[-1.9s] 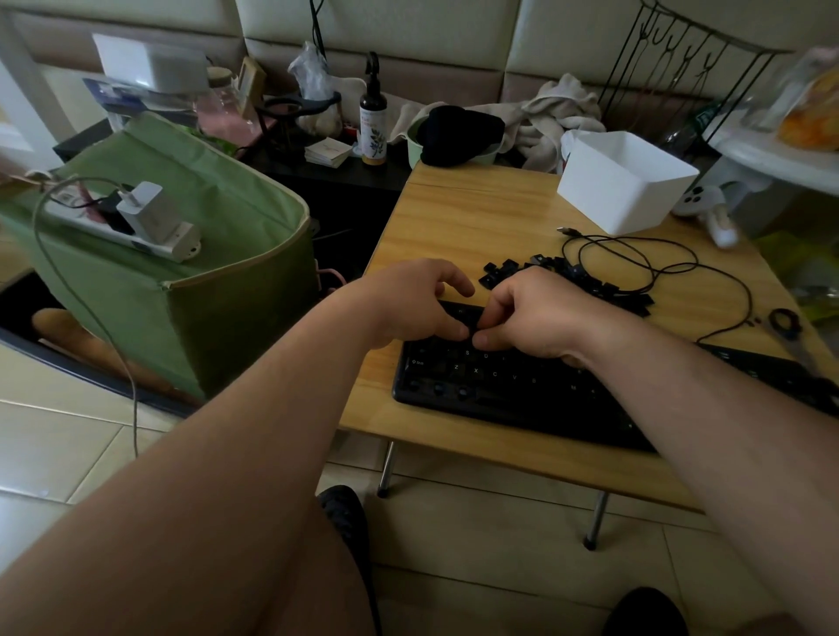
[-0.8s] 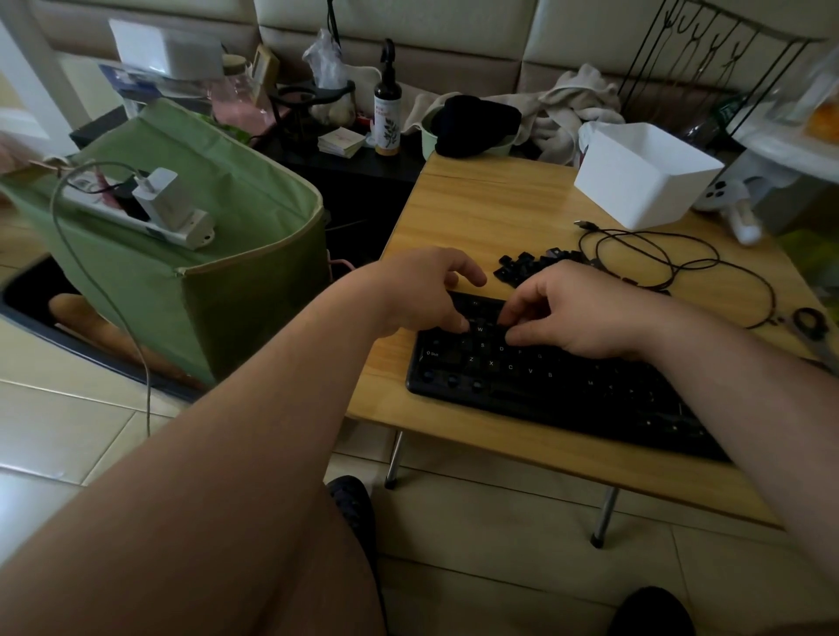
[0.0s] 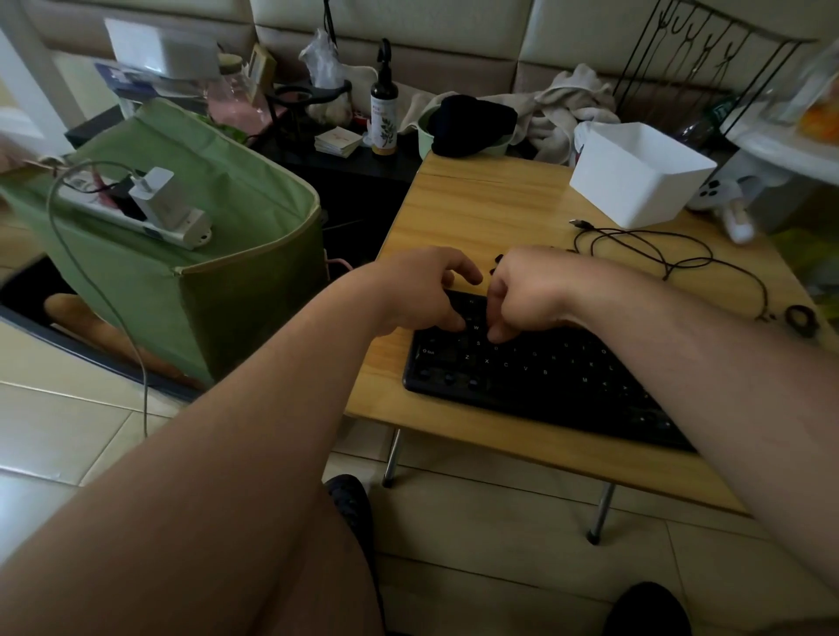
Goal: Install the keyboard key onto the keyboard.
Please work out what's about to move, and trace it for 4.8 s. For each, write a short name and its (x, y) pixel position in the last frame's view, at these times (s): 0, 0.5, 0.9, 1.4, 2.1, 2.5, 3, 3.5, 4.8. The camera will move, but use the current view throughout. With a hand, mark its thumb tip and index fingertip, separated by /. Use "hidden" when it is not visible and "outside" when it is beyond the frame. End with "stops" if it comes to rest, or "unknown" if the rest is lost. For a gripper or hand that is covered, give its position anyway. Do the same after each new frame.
black keycap: hidden hidden hidden (503, 257) (589, 270) (592, 271) (558, 287) (482, 316) (447, 368)
left hand: (463, 326)/(482, 276) (447, 283)/(478, 267) (497, 268)/(494, 262) (501, 257)/(500, 259) (571, 249)/(578, 265) (577, 266)/(578, 275) (549, 280)/(540, 291) (469, 307)/(467, 324) (447, 361)/(426, 302)
right hand: (489, 334)/(487, 326) (489, 316)/(516, 324) (542, 297)/(570, 317) (561, 292)/(577, 303) (579, 290)/(595, 250) (577, 291)/(597, 250) (562, 297)/(559, 267) (484, 322)/(485, 305) (449, 375)/(452, 375)

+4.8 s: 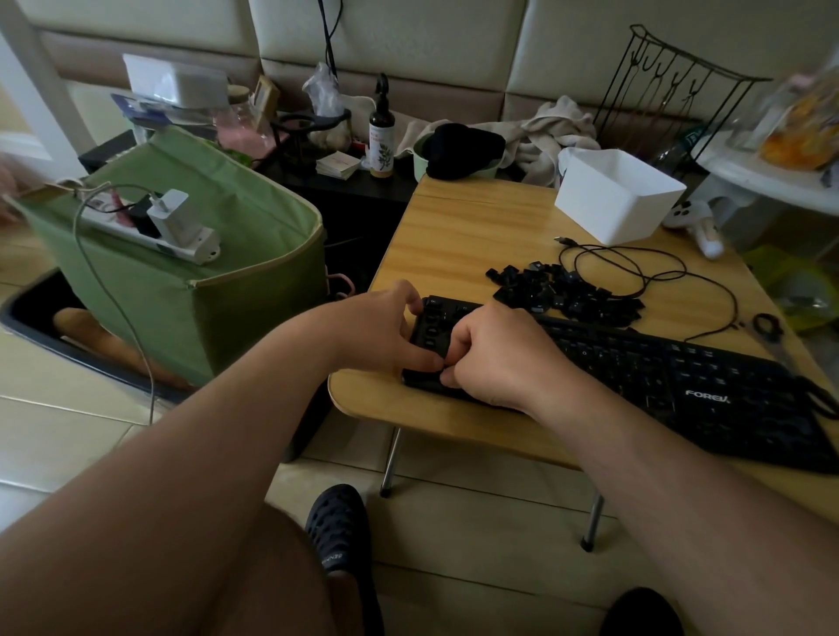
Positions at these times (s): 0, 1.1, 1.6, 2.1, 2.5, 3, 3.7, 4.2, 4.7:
black keycap: hidden hidden hidden (504, 291) (528, 265) (564, 279) (533, 275) (440, 318) (435, 318)
left hand: (442, 364)/(423, 311) (496, 277)/(494, 272) (494, 294)/(485, 300) (504, 292)/(492, 293) (527, 259)/(524, 266) (548, 269)/(559, 282) (518, 268)/(517, 275) (414, 302)/(409, 302) (435, 311)/(419, 313)
right hand: (444, 377)/(447, 376) (539, 310)/(563, 330) (573, 306)/(587, 329) (565, 306)/(581, 330) (562, 305)/(565, 286) (560, 293)/(567, 261) (533, 285)/(536, 266) (433, 320)/(436, 313) (431, 313)/(432, 315)

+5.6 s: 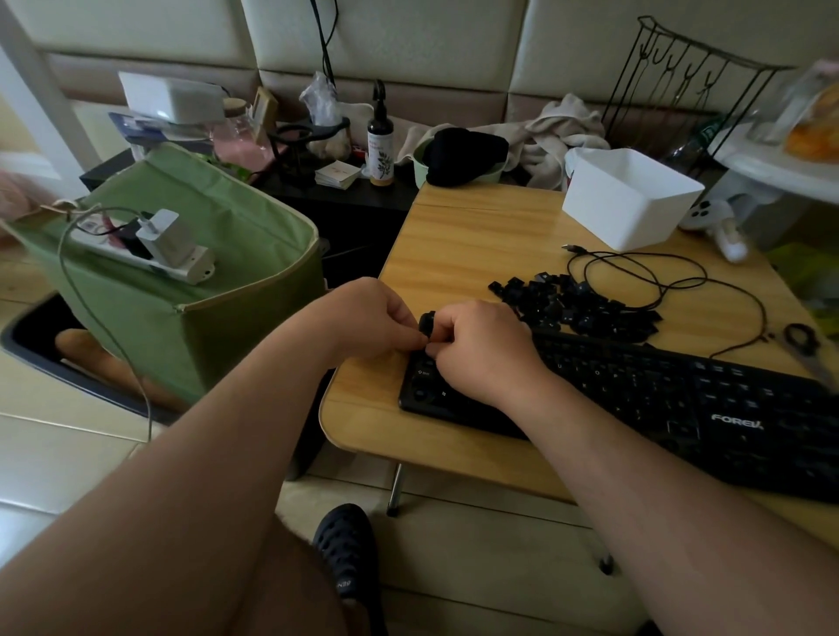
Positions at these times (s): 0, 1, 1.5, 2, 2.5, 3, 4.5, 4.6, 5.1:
black keycap: hidden hidden (567, 289) (569, 294) (547, 308) (493, 299) (453, 345) hidden hidden
left hand: (427, 341)/(417, 340) (522, 309)/(517, 302) (547, 291)/(561, 287) (549, 299)/(563, 289) (535, 306)/(550, 291) (490, 299)/(493, 266) (454, 343)/(443, 292) (462, 329)/(447, 291) (532, 306)/(514, 307)
right hand: (431, 341)/(435, 352) (567, 318)/(565, 324) (562, 308)/(571, 275) (561, 311)/(573, 281) (550, 323)/(554, 300) (490, 303)/(483, 289) (453, 347)/(453, 351) (465, 327)/(466, 334) (580, 300)/(570, 299)

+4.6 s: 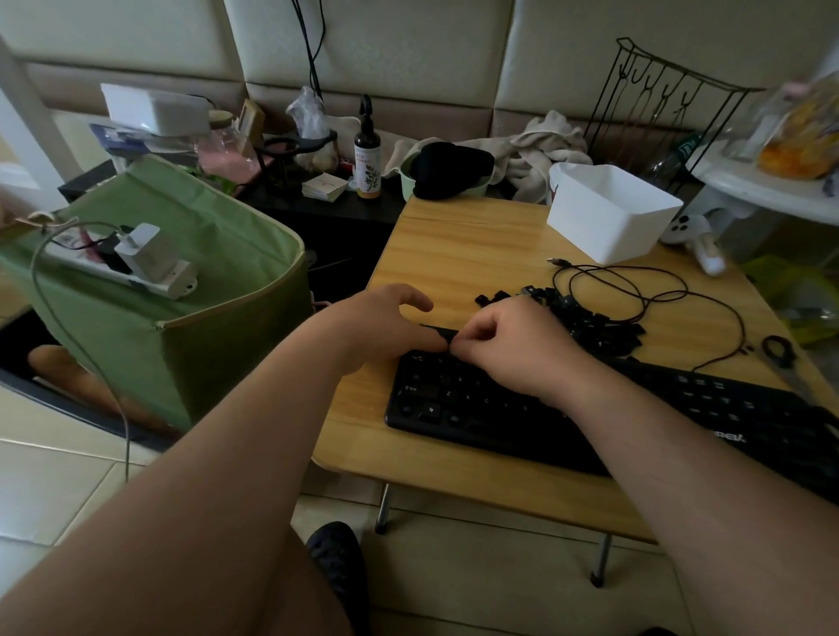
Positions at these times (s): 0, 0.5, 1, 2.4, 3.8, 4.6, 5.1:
black keycap: hidden hidden hidden (545, 286) (510, 335) hidden hidden
left hand: (448, 344)/(434, 306) (518, 320)/(500, 321) (515, 316)/(492, 311) (534, 281)/(537, 304) (502, 310)/(503, 304) (455, 245)/(458, 249) (550, 263)/(565, 254)
right hand: (451, 343)/(452, 350) (565, 315)/(555, 314) (573, 316)/(563, 316) (549, 297)/(554, 279) (506, 333)/(503, 335) (548, 306)/(549, 313) (566, 284)/(571, 256)

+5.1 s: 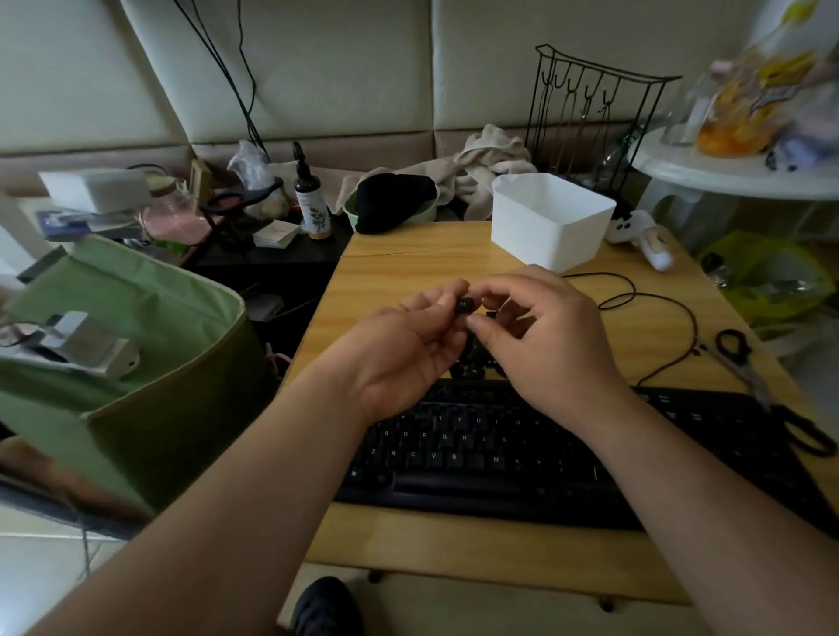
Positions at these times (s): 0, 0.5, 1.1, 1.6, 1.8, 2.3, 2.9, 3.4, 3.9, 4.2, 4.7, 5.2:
black keycap: (465, 306) (453, 318) (434, 313) (440, 368) (434, 382) (428, 384) (424, 384) hidden hidden hidden hidden hidden
black keycap: hidden hidden hidden hidden hidden hidden hidden (418, 338) (454, 304) (455, 303) (433, 319) (402, 335)
left hand: (455, 301)/(470, 289) (443, 323)/(455, 301) (428, 334)/(430, 313) (388, 340)/(398, 321) (415, 356)/(418, 354) (418, 374)/(427, 370) (407, 372)/(426, 369) (407, 330)/(421, 320) (442, 311)/(464, 317) (445, 311)/(460, 318) (421, 307)/(439, 340) (399, 325)/(402, 366)
right hand: (472, 321)/(470, 293) (461, 327)/(456, 306) (443, 320)/(443, 306) (439, 367)/(438, 365) (429, 383)/(430, 380) (426, 384)/(432, 381) (433, 388)/(433, 397) (441, 366)/(446, 376) (457, 320)/(454, 295) (461, 313)/(461, 295) (435, 326)/(432, 302) (406, 336)/(407, 330)

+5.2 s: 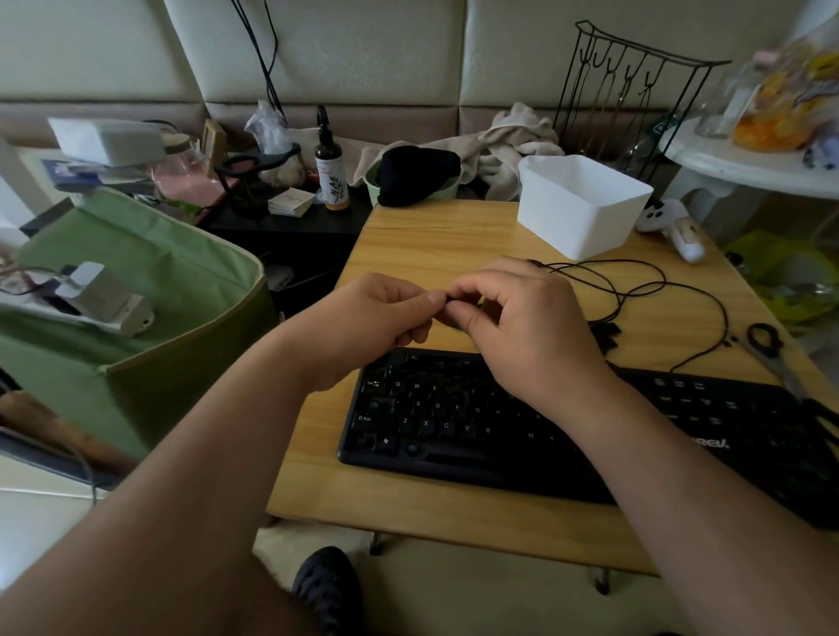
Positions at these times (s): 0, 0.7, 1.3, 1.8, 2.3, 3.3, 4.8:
black keycap: (446, 303) (424, 351) (424, 357) (422, 364) hidden hidden hidden
black keycap: hidden hidden hidden hidden (450, 315) (501, 309) (415, 363)
left hand: (441, 292)/(443, 334) (419, 341)/(425, 343) (421, 347)/(424, 347) (414, 333)/(421, 340) (446, 312)/(454, 302) (486, 299)/(504, 313) (378, 330)/(383, 314)
right hand: (448, 305)/(449, 298) (423, 349)/(427, 352) (425, 359)/(427, 363) (418, 362)/(424, 372) (498, 321)/(487, 311) (484, 328)/(504, 303) (409, 365)/(409, 358)

